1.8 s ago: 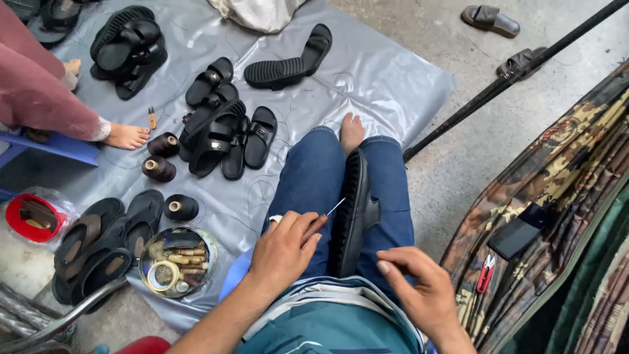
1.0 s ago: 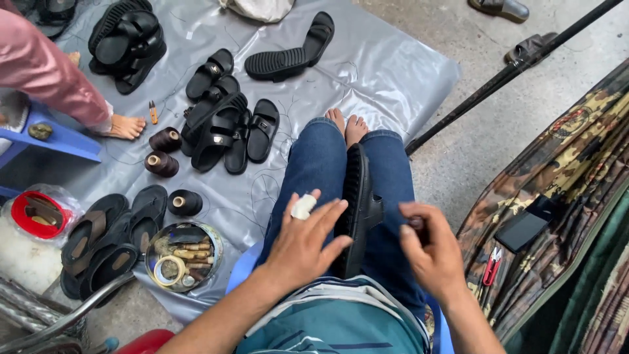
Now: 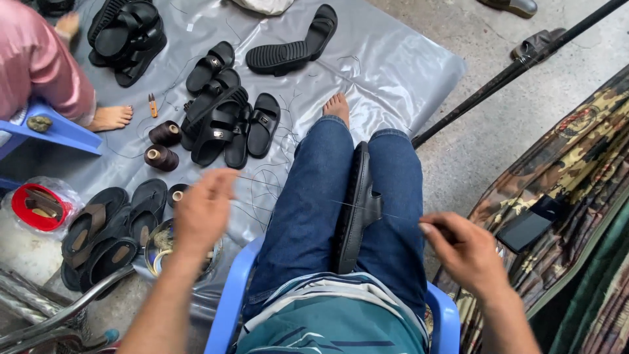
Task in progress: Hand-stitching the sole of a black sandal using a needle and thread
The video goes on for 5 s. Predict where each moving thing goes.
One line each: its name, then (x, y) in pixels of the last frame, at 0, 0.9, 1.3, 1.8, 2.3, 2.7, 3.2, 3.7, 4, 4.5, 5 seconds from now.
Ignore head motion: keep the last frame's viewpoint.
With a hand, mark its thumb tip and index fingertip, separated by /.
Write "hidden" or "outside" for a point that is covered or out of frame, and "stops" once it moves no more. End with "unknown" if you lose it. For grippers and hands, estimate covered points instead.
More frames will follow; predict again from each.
black sandal: (356, 206) (356, 206) (354, 206) (353, 203) (350, 205) (354, 203) (344, 193) (360, 208) (359, 200) (358, 187) (359, 188)
wooden-handled stitching awl: (442, 231) (542, 236) (538, 230) (540, 228) (546, 232) (426, 241) (370, 213) (487, 225) (395, 255) (388, 250) (381, 245)
black smartphone: (524, 229) (524, 229) (535, 217) (540, 216) (542, 218) (530, 221) stops
left hand: (226, 175)/(237, 172) (295, 176)/(304, 187) (336, 213)/(340, 203) (336, 212)/(339, 203) (353, 240)/(333, 197) (359, 245)/(337, 196) (350, 224)/(333, 182) (355, 247)/(344, 199) (350, 273)/(342, 216) (349, 256)/(344, 209) (357, 257)/(352, 212)
right hand: (424, 235)/(422, 222) (533, 227)/(537, 222) (513, 215)/(552, 224) (516, 215)/(566, 225) (523, 216)/(572, 228) (402, 225)/(404, 208) (358, 205)/(356, 190) (472, 208)/(471, 205) (371, 252)/(367, 236) (393, 245)/(373, 221) (393, 255)/(368, 233)

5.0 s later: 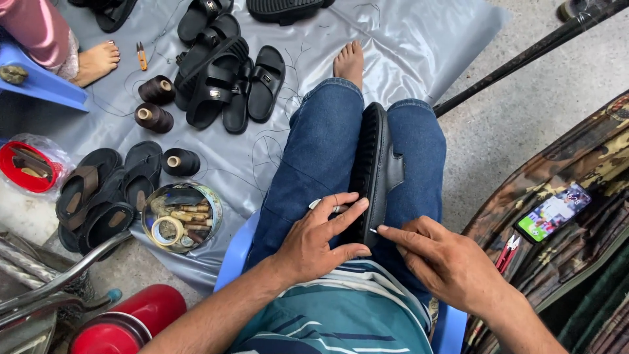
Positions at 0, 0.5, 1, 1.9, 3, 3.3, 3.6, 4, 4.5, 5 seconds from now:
wooden-handled stitching awl: (393, 239) (393, 240) (394, 241) (394, 243) (402, 258) (402, 258) (375, 242) (431, 244) (488, 246) (428, 230)
strand of dark thread: hidden hidden hidden hidden (375, 213) (374, 225) (348, 219) (374, 225) (398, 232) (286, 214)
left hand: (365, 251)/(364, 203) (362, 250)/(364, 204) (376, 253)/(377, 205) (356, 255)/(363, 204) (347, 228)/(360, 201) (345, 250)/(352, 241) (332, 220)/(343, 211) (336, 247)/(359, 227) (302, 234)/(321, 212) (132, 197)/(152, 185)
right hand: (406, 252)/(380, 227) (407, 251)/(377, 229) (406, 263)/(386, 232) (380, 245)/(379, 233) (399, 216)/(394, 211) (400, 214)/(397, 204) (367, 256)/(367, 227) (382, 265)/(366, 229) (479, 261)/(479, 233) (410, 242)/(412, 239)

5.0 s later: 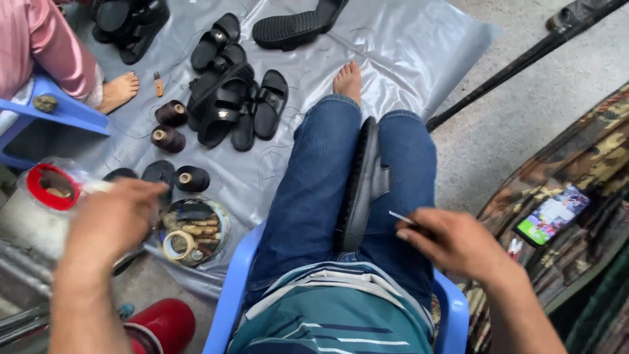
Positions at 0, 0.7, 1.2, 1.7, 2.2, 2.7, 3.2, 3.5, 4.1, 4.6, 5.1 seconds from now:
black sandal: (364, 185) (364, 185) (364, 184) (364, 184) (364, 184) (362, 182) (368, 178) (366, 177) (365, 175) (363, 173) (361, 169)
wooden-handled stitching awl: (415, 225) (411, 146) (408, 94) (397, 82) (406, 74) (539, 133) (387, 237) (379, 234) (374, 227) stops
left hand: (147, 203)/(165, 193) (357, 244)/(344, 188) (364, 244)/(347, 192) (364, 251)/(347, 199) (360, 251)/(344, 200) (347, 256)/(346, 202) (356, 250)/(348, 214) (354, 248)/(345, 229) (350, 246)/(343, 224) (352, 244)/(346, 225) (356, 241)/(352, 225)
right hand: (400, 239)/(403, 237) (402, 112)/(414, 117) (397, 100)/(406, 101) (380, 90)/(393, 91) (386, 81)/(394, 84) (505, 126)/(520, 140) (377, 246)/(382, 245) (388, 250)/(370, 220) (388, 241)/(361, 218) (381, 240)/(362, 219) (374, 227)/(369, 220)

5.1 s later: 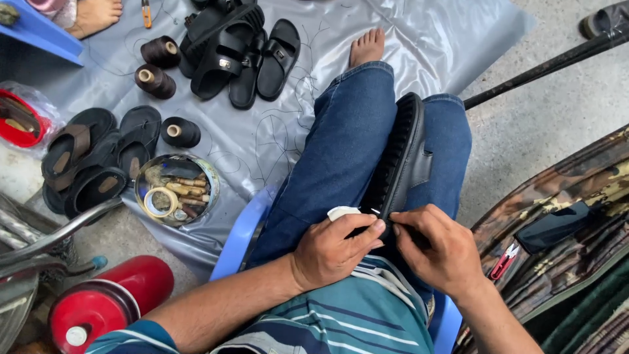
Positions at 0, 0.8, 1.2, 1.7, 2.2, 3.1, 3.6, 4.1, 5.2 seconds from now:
black sandal: (401, 162) (401, 173) stops
wooden-handled stitching awl: (411, 231) (405, 233) (418, 244) (434, 259) (452, 275) (419, 245) (395, 246) hidden (411, 229)
strand of dark thread: hidden (369, 215) (385, 223) (406, 232) (400, 252) (385, 244) (375, 242) hidden (372, 224)
left hand: (380, 239)/(383, 225) (364, 222)/(367, 204) (357, 233)/(403, 201) (358, 228)/(396, 215) (387, 229)/(390, 224) (373, 248)/(380, 242) (365, 247)/(374, 243) (364, 243)/(372, 242) (348, 233)/(364, 216)
right hand: (400, 226)/(396, 218) (401, 248)/(394, 222) (400, 247)/(399, 225) (446, 264)/(417, 225) (424, 295)/(428, 224) (395, 239)/(402, 249) (385, 255)/(387, 259) outside (395, 220)/(392, 214)

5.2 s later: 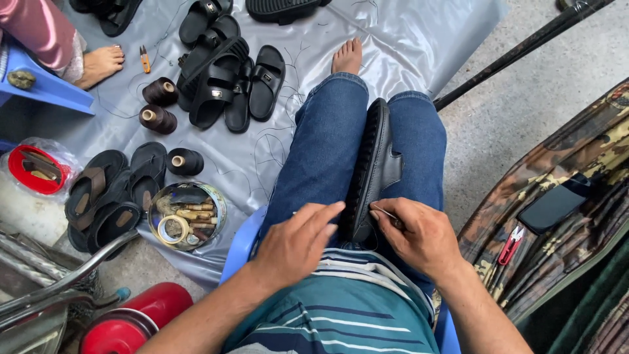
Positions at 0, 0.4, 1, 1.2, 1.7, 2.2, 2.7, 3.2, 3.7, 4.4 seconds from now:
strand of dark thread: (354, 218) (361, 218) (356, 217) (325, 211) hidden hidden hidden hidden (350, 231) hidden
left hand: (331, 229)/(345, 211) (332, 230)/(351, 209) (335, 226)/(346, 209) (287, 183)/(302, 186) (355, 240)/(351, 218) (355, 239)/(350, 216) (357, 234)/(354, 219) (354, 228)/(356, 215) (327, 244)/(333, 245) (336, 228)/(373, 204)
right hand: (377, 213)/(373, 207) (375, 210)/(373, 205) (371, 214)/(372, 211) (384, 239)/(383, 211) (393, 235)/(368, 210) (397, 235)/(368, 209) (384, 232)/(367, 209) (375, 225)/(366, 213) (392, 237)/(381, 213) (389, 249)/(370, 217)

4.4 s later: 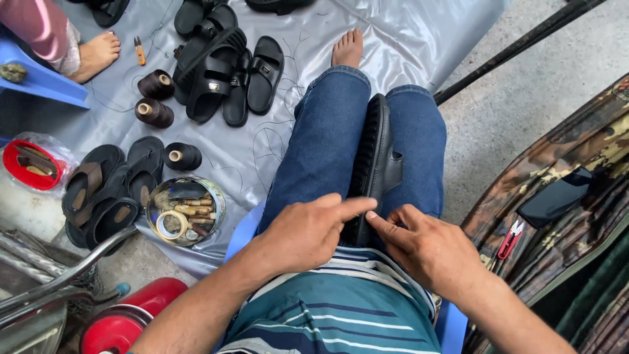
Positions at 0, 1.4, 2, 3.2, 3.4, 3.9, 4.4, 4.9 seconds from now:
wooden-handled stitching awl: hidden hidden (403, 222) (390, 217) (381, 216) (382, 216) (386, 218) (390, 220)
strand of dark thread: hidden (455, 198) (346, 219) hidden hidden hidden hidden hidden
left hand: (335, 226)/(373, 201) (350, 241)/(355, 237) (327, 230)/(336, 226) (301, 190)/(301, 177) (357, 240)/(353, 212) (358, 235)/(351, 212) (356, 231)/(356, 213) (358, 228)/(362, 211)
right hand: (389, 246)/(370, 215) (537, 198)/(520, 212) (385, 225)/(384, 216) (404, 233)/(378, 205) (396, 230)/(371, 208) (399, 228)/(370, 206) (388, 231)/(372, 206) (378, 219)/(372, 208)

